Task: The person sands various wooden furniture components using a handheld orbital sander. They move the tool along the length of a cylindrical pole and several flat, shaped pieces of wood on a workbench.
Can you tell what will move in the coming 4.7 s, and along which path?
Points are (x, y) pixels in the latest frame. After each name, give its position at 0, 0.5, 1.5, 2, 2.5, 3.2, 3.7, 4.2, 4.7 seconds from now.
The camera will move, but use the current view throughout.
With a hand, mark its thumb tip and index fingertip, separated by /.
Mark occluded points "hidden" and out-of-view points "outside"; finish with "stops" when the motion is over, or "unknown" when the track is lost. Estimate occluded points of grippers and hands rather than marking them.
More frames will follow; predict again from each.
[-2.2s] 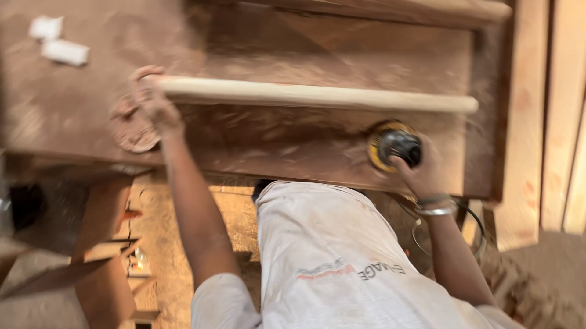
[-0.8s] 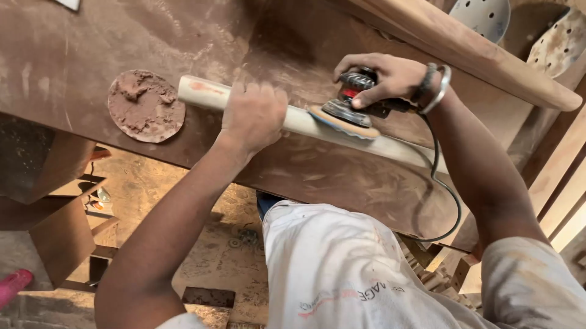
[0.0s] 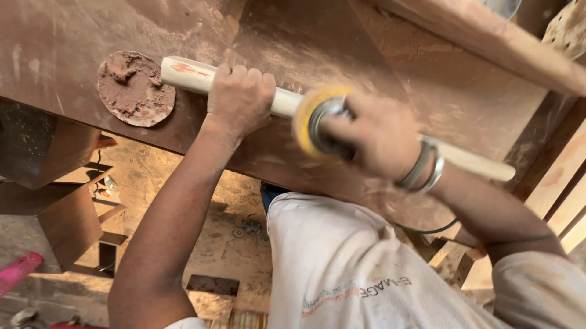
pale wooden furniture leg with rounded edge: (337, 121) (311, 117) (365, 119) (372, 123) stops
black and yellow orbital sander: (328, 124) (348, 98) (320, 187) (320, 187) (320, 187) (320, 187) (320, 187) (320, 187) (316, 185)
left hand: (260, 92)/(258, 94) (265, 93)/(259, 97) (281, 105)/(264, 80) (281, 107)/(263, 84) (283, 106)/(263, 83) (286, 104)/(266, 83) (287, 107)/(268, 84) (285, 107)/(268, 85) (287, 105)/(272, 80)
right hand: (335, 145)/(325, 131) (354, 107)/(340, 82) (347, 215)/(341, 208) outside unknown

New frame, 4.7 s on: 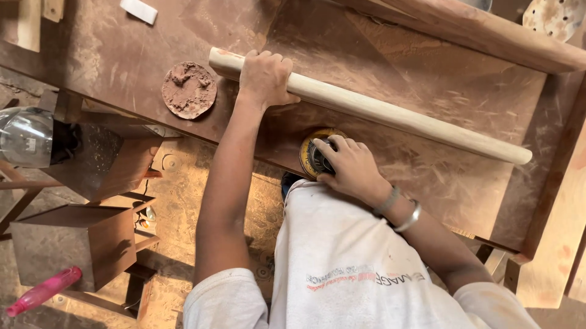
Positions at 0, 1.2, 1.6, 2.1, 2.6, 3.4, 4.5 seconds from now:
pale wooden furniture leg with rounded edge: (368, 108) (358, 108) (360, 105) (338, 102) (347, 101) (323, 100) (357, 113)
black and yellow orbital sander: (322, 155) (342, 94) (351, 91) (366, 89) (383, 96) (375, 113) (367, 111)
left hand: (296, 100)/(281, 78) (307, 85)/(303, 87) (305, 82)/(301, 87) (313, 79)/(302, 84) (329, 92)/(318, 84) (306, 96)/(298, 90) (319, 99)/(316, 90)
right hand: (319, 180)/(315, 139) (355, 106)/(347, 84) (360, 102)/(354, 86) (370, 96)/(363, 77) (386, 111)/(380, 87) (357, 139)/(350, 126) (376, 125)/(367, 104)

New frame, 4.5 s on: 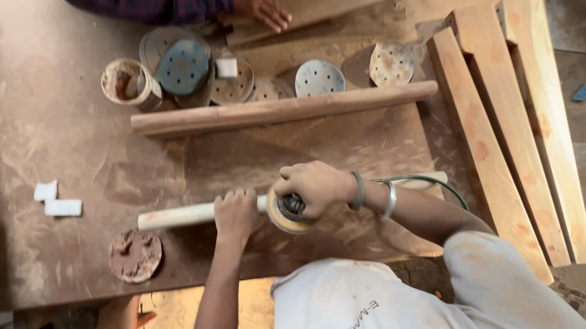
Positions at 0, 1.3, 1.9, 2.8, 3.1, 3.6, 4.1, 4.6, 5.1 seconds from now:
pale wooden furniture leg with rounded edge: (293, 201) (299, 200) (292, 215) (290, 212) (288, 211) (287, 211) (277, 214) (293, 212) (289, 217)
black and yellow orbital sander: (291, 205) (295, 215) (309, 193) (322, 187) (317, 189) (318, 208) (325, 190) (334, 215) (341, 190)
left hand: (258, 205)/(251, 201) (263, 205)/(261, 201) (271, 220)/(268, 214) (277, 213)/(277, 210) (279, 212)/(279, 209) (281, 215)/(279, 209) (284, 211)/(283, 210) (289, 213)/(289, 208) (296, 212)/(296, 210)
right hand: (304, 212)/(288, 200) (304, 233)/(290, 224) (311, 200)/(300, 192) (325, 193)/(312, 184) (323, 197)/(310, 187) (331, 223)/(320, 213) (329, 192)/(318, 186) (342, 234)/(333, 224) (341, 195)/(331, 191)

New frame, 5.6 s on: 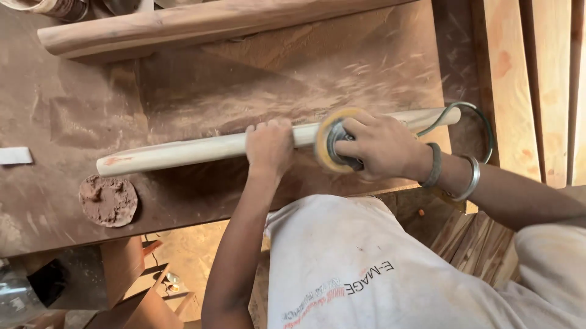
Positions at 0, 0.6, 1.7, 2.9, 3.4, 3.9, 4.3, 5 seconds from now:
pale wooden furniture leg with rounded edge: (279, 139) (255, 144) (254, 142) (245, 142) (237, 151) (260, 143) (246, 140) (240, 132)
black and yellow orbital sander: (342, 142) (337, 114) (356, 109) (362, 111) (345, 144) (330, 104) (322, 145) (319, 87)
left hand: (285, 134)/(286, 130) (292, 140)/(292, 136) (294, 140)/(293, 134) (305, 136)/(305, 132) (304, 142)/(303, 137) (292, 144)/(290, 136) (279, 141)/(277, 133) (273, 137)/(271, 127)
right hand: (350, 164)/(340, 150) (342, 118)/(327, 113) (359, 113)/(346, 108) (370, 115)/(357, 107) (357, 153)/(344, 143) (327, 101)/(314, 98) (332, 152)/(317, 140) (312, 84)/(305, 85)

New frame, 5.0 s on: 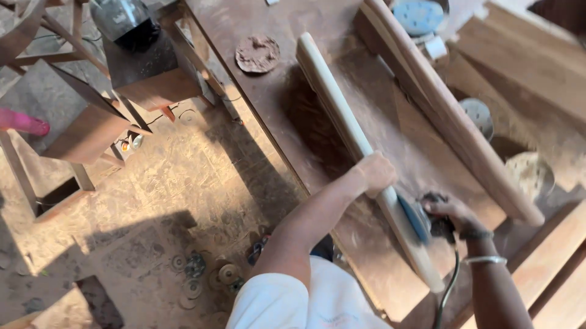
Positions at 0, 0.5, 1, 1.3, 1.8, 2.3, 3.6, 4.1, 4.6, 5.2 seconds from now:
pale wooden furniture leg with rounded edge: (368, 162) (376, 126) (390, 133) (399, 135) (397, 147) (399, 152) (393, 150) (405, 150) (408, 159) (411, 140)
black and yellow orbital sander: (426, 218) (430, 228) (473, 244) (462, 247) (473, 279) (470, 273) (444, 292) (480, 302) (441, 288) outside
left hand: (372, 189)/(380, 186) (406, 188)/(413, 187) (428, 196)/(426, 198) (427, 198)/(427, 198) (426, 220)/(429, 222) (429, 220)/(430, 223) (418, 239)/(424, 237) (424, 234)/(428, 234) (420, 236)/(424, 233) (420, 243)/(437, 232)
right hand: (429, 211)/(421, 206) (423, 243)/(427, 227) (481, 239)/(476, 232) (462, 258)/(470, 244) (470, 287)/(477, 270) (474, 279)/(476, 265) (432, 297)/(443, 291) (483, 296)/(476, 285) (425, 299)/(436, 292) outside

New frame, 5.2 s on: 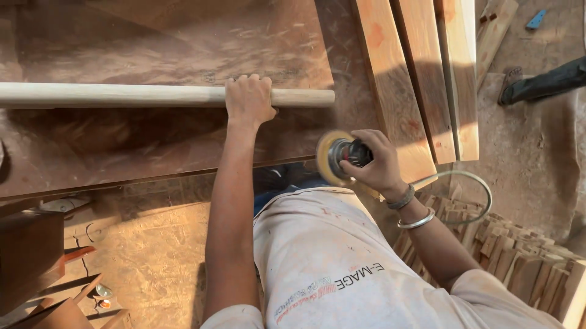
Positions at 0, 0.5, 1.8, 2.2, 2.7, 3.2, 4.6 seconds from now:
pale wooden furniture leg with rounded edge: (151, 95) (122, 113) (123, 121) (107, 123) (117, 126) stops
black and yellow orbital sander: (342, 157) (332, 140) (319, 143) (310, 146) (309, 148) (309, 148) (320, 112)
left hand: (274, 110)/(264, 91) (263, 122)/(255, 103) (251, 120)/(252, 106) (242, 124)/(246, 111) (238, 127)/(238, 114) (239, 131)/(238, 116) (256, 140)/(246, 121)
right hand: (344, 161)/(352, 134) (324, 149)/(333, 126) (315, 142)/(336, 123) (308, 144)/(328, 130) (306, 148)/(326, 135) (306, 148)/(327, 134) (315, 110)/(317, 96)

